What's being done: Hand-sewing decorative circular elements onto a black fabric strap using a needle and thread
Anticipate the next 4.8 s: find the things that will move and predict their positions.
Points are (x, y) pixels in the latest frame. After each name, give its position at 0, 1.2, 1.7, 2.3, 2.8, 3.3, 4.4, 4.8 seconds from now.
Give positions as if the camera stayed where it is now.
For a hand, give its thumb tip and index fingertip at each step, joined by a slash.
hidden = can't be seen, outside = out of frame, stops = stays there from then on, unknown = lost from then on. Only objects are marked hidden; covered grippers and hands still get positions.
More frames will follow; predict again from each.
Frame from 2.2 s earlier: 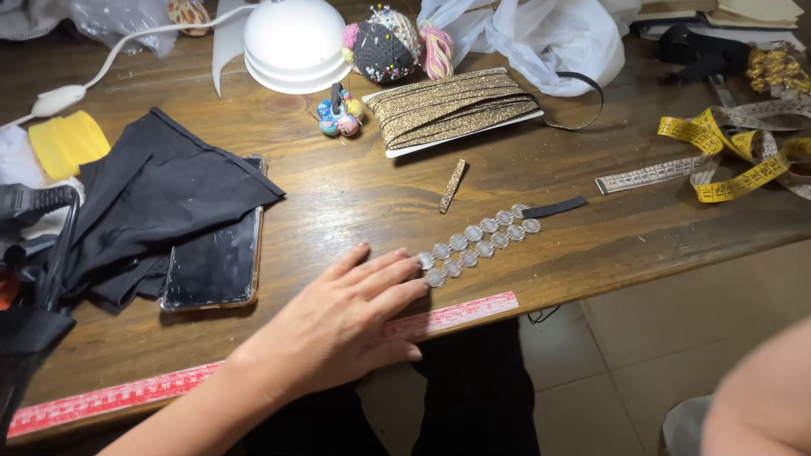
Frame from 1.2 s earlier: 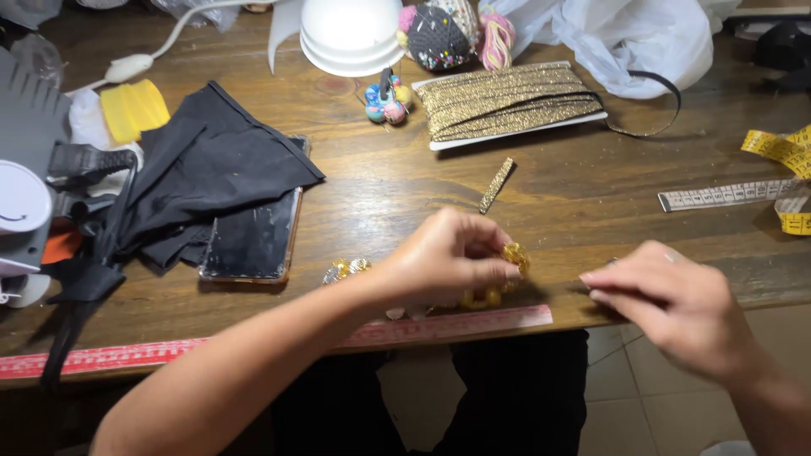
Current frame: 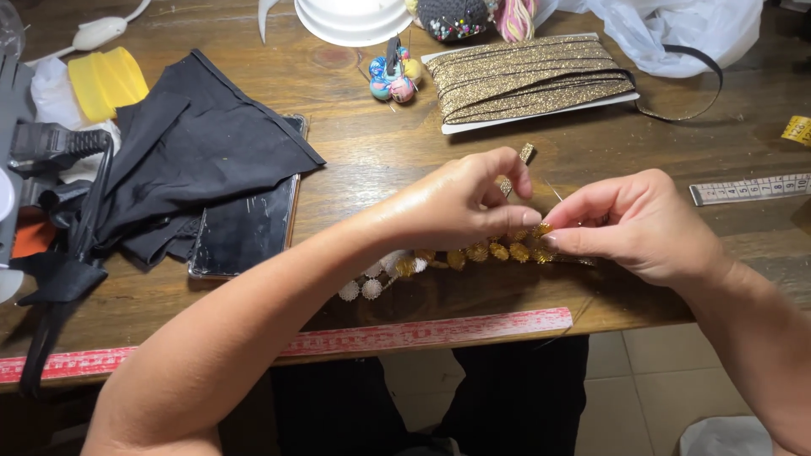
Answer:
gold and silver double-row disc trim: (450, 257) (438, 251) (443, 246) (519, 243) (522, 237) (522, 236) (522, 249) (525, 243)
short black strap with gold glitter face: (578, 260) hidden hidden hidden (558, 253) (570, 253) (567, 295) (597, 314)
left hand: (535, 222)/(518, 201) (494, 251)/(508, 197) (486, 260)/(502, 177) (496, 266)/(500, 257) (495, 266)/(502, 254) (493, 273)/(504, 251) (513, 291)/(488, 269) (531, 308)/(518, 284)
right hand: (550, 240)/(544, 230) (535, 246)/(536, 241) (532, 243)/(532, 242) (539, 246)/(535, 239) (577, 257)/(571, 247) (551, 213)/(542, 221) (567, 325)/(562, 282) (583, 313)/(574, 307)

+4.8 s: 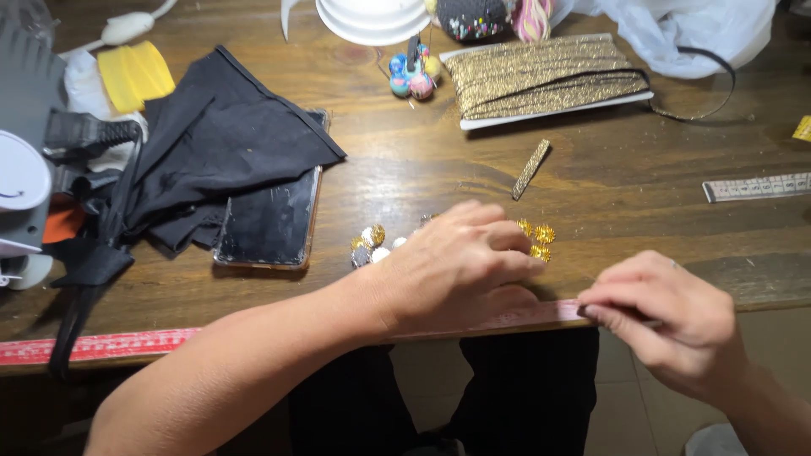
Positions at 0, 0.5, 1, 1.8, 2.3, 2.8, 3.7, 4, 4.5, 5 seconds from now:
gold and silver double-row disc trim: (536, 239) (524, 241) (480, 258) (417, 284) (417, 292) (417, 291) (439, 267) (427, 277) (430, 271) (497, 280)
short black strap with gold glitter face: (606, 309) (515, 234) (434, 258) (295, 299) hidden hidden hidden hidden hidden (552, 283)
sewing needle with dark thread: hidden hidden hidden hidden hidden hidden (541, 229) (543, 229) (546, 227) (594, 198)
left hand: (543, 301)/(529, 279) (510, 218)/(508, 219) (410, 263)/(411, 273) (314, 253)/(308, 261) (321, 317)/(330, 312) (352, 322)/(353, 312) (368, 302)/(356, 307) (351, 279)/(323, 277) (348, 216)/(349, 217) (550, 246)/(542, 248)
right hand: (591, 308)/(583, 302) (554, 229)/(550, 216) (555, 338)/(550, 300) (531, 266)/(550, 283) (660, 232)/(648, 222) unknown

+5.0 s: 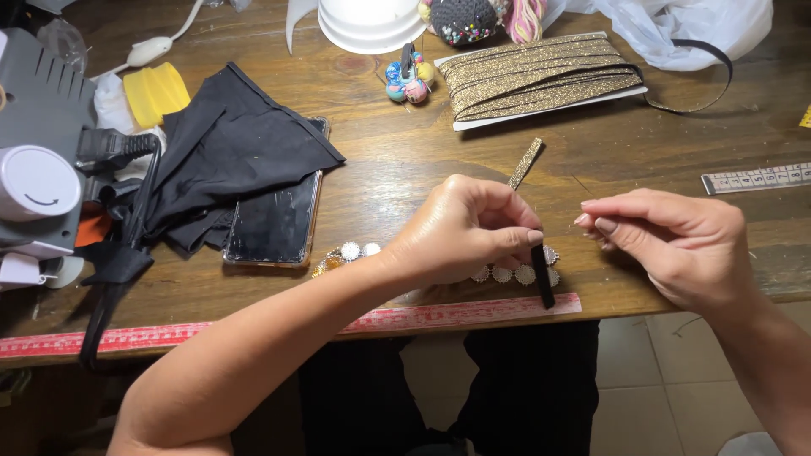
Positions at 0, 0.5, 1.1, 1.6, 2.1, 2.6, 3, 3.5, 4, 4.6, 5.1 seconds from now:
gold and silver double-row disc trim: (488, 271) (488, 271) (382, 258) (370, 258) (369, 258) stops
short black strap with gold glitter face: (542, 274) (566, 252) (552, 257) (541, 257) (568, 260) (541, 260) (550, 257) (555, 253) (551, 248) (553, 254) (543, 247)
sewing needle with dark thread: (584, 189) (560, 229) (552, 231) (545, 229) (547, 216) (543, 227) (549, 228) (550, 227) (549, 211) (558, 214) (554, 219)
left hand: (539, 237)/(532, 239) (523, 273)/(512, 270) (534, 310)/(498, 292) (522, 259)/(501, 253) (523, 263)/(519, 247) (529, 275)/(523, 256) (529, 263)/(535, 263) (544, 254)/(527, 261) (535, 250)/(530, 255) (521, 245)/(535, 249) (518, 251)/(542, 252)
right hand: (594, 229)/(587, 209) (577, 255)/(566, 251) (568, 260)/(560, 254) (555, 260)/(553, 260) (553, 262)/(540, 242) (554, 267)/(549, 262) (562, 265)/(557, 260) (568, 259)/(558, 252) (562, 261)/(554, 240) (570, 256)/(563, 250) (557, 252)/(560, 255)

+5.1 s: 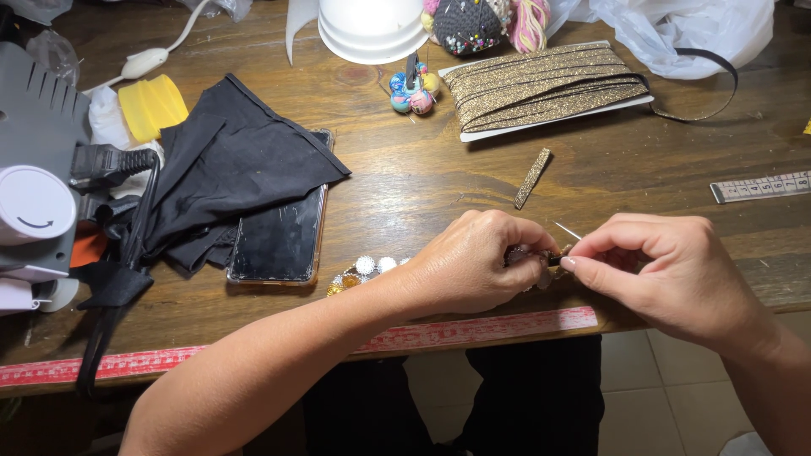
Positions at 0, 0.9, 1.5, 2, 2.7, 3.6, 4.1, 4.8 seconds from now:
gold and silver double-row disc trim: (375, 269) (382, 269) (384, 269) (388, 269) (391, 270) (400, 271) stops
short black strap with gold glitter face: (558, 260) (585, 267) (589, 253) (601, 254) (590, 229) (599, 248) (598, 235) (614, 246)
sewing needle with dark thread: (568, 231) (567, 255) (567, 271) (567, 270) (565, 259) (565, 252) (562, 235) (559, 213)
left hand: (533, 265)/(556, 265) (546, 261)/(548, 264) (549, 259)/(551, 261) (546, 255)/(558, 244) (549, 247)/(546, 248) (554, 240)/(552, 251) (563, 245)/(567, 241) (555, 241)/(562, 239)
right hand: (571, 264)/(574, 267) (641, 325)/(668, 299) (582, 299)/(572, 289) (580, 295)/(568, 280) (574, 277)/(604, 208) (568, 278)/(571, 228) (609, 264)/(598, 267) (565, 215)/(556, 224)

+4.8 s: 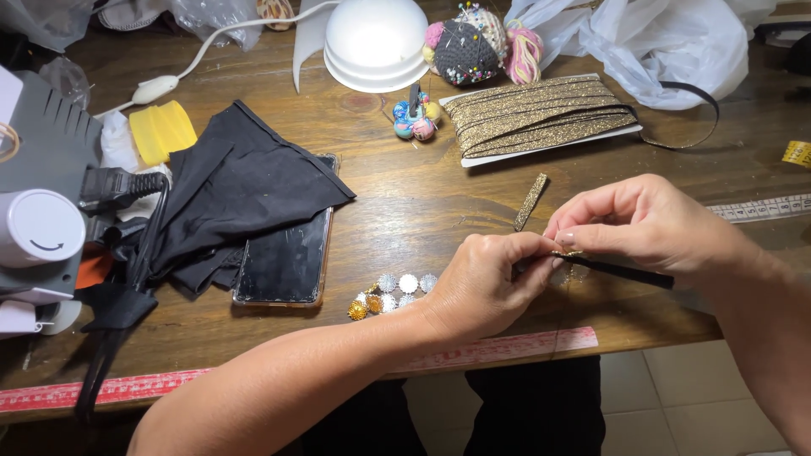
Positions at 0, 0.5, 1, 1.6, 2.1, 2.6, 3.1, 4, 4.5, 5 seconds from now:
short black strap with gold glitter face: (612, 269) (615, 262) (618, 273) (605, 254) (591, 239) (597, 249) (602, 249) (599, 250) (591, 258) (589, 252)
sewing needle with dark thread: (558, 237) (622, 107) (701, 55) (572, 220) (572, 246) (572, 272) (573, 268) (577, 270) hidden hidden
left hand: (555, 264)/(562, 262) (561, 268)/(562, 274) (562, 277)/(568, 281) (556, 264)/(564, 269) (553, 252)/(559, 258) (555, 256)/(560, 261) stops
right hand: (564, 239)/(555, 247) (615, 93)/(615, 106) (717, 46)/(720, 49) (583, 223)/(573, 221) (616, 252)/(608, 243) (583, 284)/(581, 286) (585, 284)/(580, 281) (594, 281)/(580, 268) (602, 270)/(594, 260) (600, 251)/(600, 241)

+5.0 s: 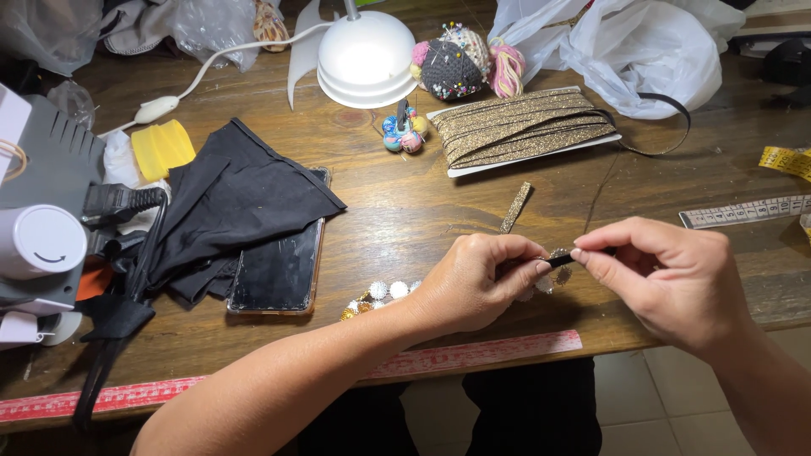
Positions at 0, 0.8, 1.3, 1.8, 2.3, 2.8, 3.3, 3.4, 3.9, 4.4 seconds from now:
short black strap with gold glitter face: (570, 257) (574, 251) (577, 252) (577, 239) (580, 240) (591, 241) (605, 266) (598, 258) (569, 250) (576, 245)
sewing needle with dark thread: hidden (559, 285) (558, 280) (556, 271) (561, 273) hidden hidden hidden (531, 212) (610, 96)
left hand: (545, 267)/(547, 271) (539, 264)/(547, 267) (539, 265)/(547, 266) (542, 255)/(548, 259) (544, 261)/(550, 263) (551, 271)/(555, 275) (547, 269)/(553, 275) (546, 268)/(550, 274) (534, 256)/(536, 255) (533, 255)/(537, 257)
right hand: (582, 256)/(581, 246) (570, 290)/(570, 288) (570, 293)/(568, 293) (562, 288)/(562, 287) (567, 285)/(566, 289) (570, 289)/(588, 275) (604, 295)/(626, 245) (675, 237)/(669, 211) (538, 203)/(533, 214) (613, 96)/(622, 82)

